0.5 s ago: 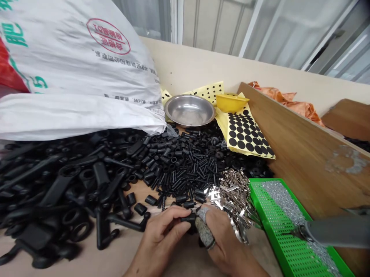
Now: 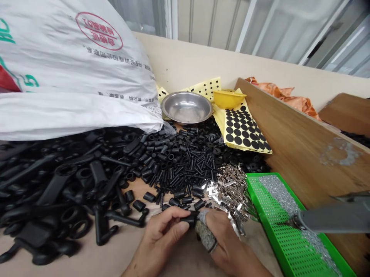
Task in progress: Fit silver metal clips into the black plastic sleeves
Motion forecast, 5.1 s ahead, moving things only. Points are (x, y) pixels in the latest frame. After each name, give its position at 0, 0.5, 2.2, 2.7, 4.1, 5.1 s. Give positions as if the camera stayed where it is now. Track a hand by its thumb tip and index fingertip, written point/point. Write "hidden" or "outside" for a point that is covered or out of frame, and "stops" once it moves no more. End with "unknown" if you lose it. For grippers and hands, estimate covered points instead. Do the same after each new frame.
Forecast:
black plastic sleeve: hidden hidden hidden hidden (149, 198) (193, 205)
left hand: (188, 223)/(191, 219) (185, 228)/(193, 223) (186, 229)/(194, 222) (188, 220)/(191, 217) (150, 200)/(157, 194) (196, 212)/(198, 205)

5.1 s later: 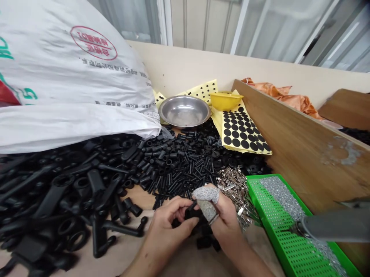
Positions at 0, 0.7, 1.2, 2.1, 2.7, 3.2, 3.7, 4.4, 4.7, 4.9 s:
black plastic sleeve: (191, 213) (191, 215) (198, 213) (194, 220) (193, 226) (194, 223) (197, 229) (192, 223) (196, 228) (194, 225)
left hand: (194, 220)/(197, 213) (196, 220)/(199, 215) (200, 217)/(200, 208) (194, 223)/(199, 215) (193, 218)/(197, 225) (191, 227)/(199, 219) (190, 235)/(203, 227) (186, 224)/(195, 217) (188, 232)/(200, 225) (189, 226)/(197, 222)
right hand: (204, 205)/(197, 206) (209, 220)/(196, 215) (215, 206)/(205, 199) (218, 233)/(203, 231) (210, 240)/(199, 234) (210, 231)/(203, 236) unknown

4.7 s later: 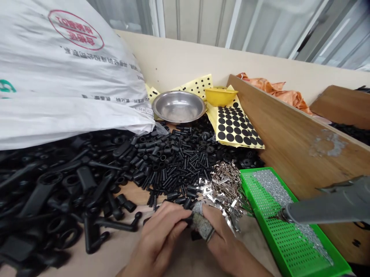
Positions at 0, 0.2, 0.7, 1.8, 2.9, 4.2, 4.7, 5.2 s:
black plastic sleeve: (188, 220) (186, 218) (185, 224) (189, 220) (185, 205) hidden hidden hidden
black plastic sleeve: hidden hidden hidden hidden hidden (159, 196) (169, 202) (172, 207)
left hand: (181, 224)/(193, 217) (182, 219)/(190, 215) (177, 230)/(187, 223) (181, 224)/(191, 218) (185, 210)/(190, 204) (157, 201)/(162, 195) (167, 204)/(175, 197) (171, 210)/(178, 205)
right hand: (202, 222)/(195, 230) (201, 231)/(192, 228) (198, 225)/(195, 240) unknown

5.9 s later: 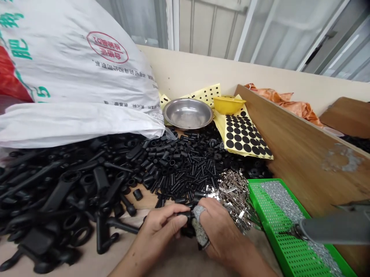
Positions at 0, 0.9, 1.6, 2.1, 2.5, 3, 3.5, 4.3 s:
black plastic sleeve: (186, 215) (188, 222) (189, 221) (188, 223) (187, 223) (187, 225) (187, 224) hidden
left hand: (186, 217)/(192, 215) (189, 225)/(194, 221) (190, 223)/(193, 219) (186, 226)/(193, 218) (187, 224)/(192, 221) (186, 229)/(194, 222) (186, 228)/(193, 223) (150, 197)/(158, 191)
right hand: (202, 229)/(198, 230) (204, 229)/(202, 238) (204, 232)/(199, 237) unknown

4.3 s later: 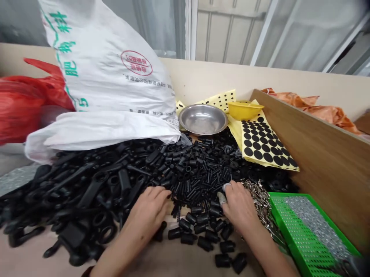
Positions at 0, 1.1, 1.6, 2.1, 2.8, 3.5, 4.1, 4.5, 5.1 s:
black plastic sleeve: hidden (205, 213) (211, 228) (212, 237) (212, 244) (212, 248) (211, 243) (212, 249) (207, 244)
left hand: (167, 202)/(175, 197) (204, 207)/(203, 202) (216, 228)/(215, 224) (214, 238)/(214, 231) (208, 252)/(218, 244) (209, 253)/(217, 248) (209, 249)/(217, 243) (207, 256)/(219, 251) (208, 244)/(209, 248)
right hand: (229, 199)/(223, 197) (222, 220)/(218, 222) (232, 236)/(223, 240) (239, 256)/(220, 246) (231, 264)/(219, 248) (231, 271)/(223, 240) (236, 272)/(224, 240) (227, 256)/(217, 248) (222, 272)/(217, 263)

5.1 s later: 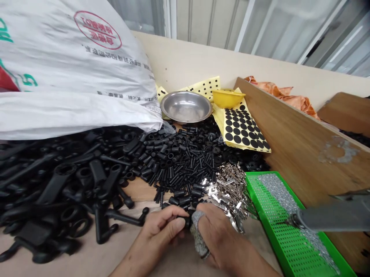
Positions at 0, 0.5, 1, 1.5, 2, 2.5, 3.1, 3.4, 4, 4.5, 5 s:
black plastic sleeve: (187, 221) (184, 217) (171, 202) hidden hidden hidden hidden hidden hidden hidden hidden
black plastic sleeve: hidden hidden hidden hidden (161, 175) (183, 184) (188, 197) (191, 201) (188, 205) (190, 195) (187, 188)
left hand: (187, 220)/(189, 225) (185, 216)/(188, 216) (171, 205)/(177, 201) (142, 173)/(149, 172) (162, 175)/(165, 172) (182, 183)/(184, 182) (185, 191)/(189, 193) (190, 198)/(192, 197) (189, 204)/(193, 204) (188, 198)/(194, 193) (185, 192)/(190, 188)
right hand: (201, 242)/(196, 236) (198, 233)/(190, 225) (196, 179)/(189, 175) (196, 178)/(188, 175) (190, 173)/(188, 169) (197, 187)/(190, 186) (203, 204)/(197, 212) (204, 208)/(199, 216) (205, 219)/(194, 212) (207, 197)/(201, 199) (208, 182)/(202, 183)

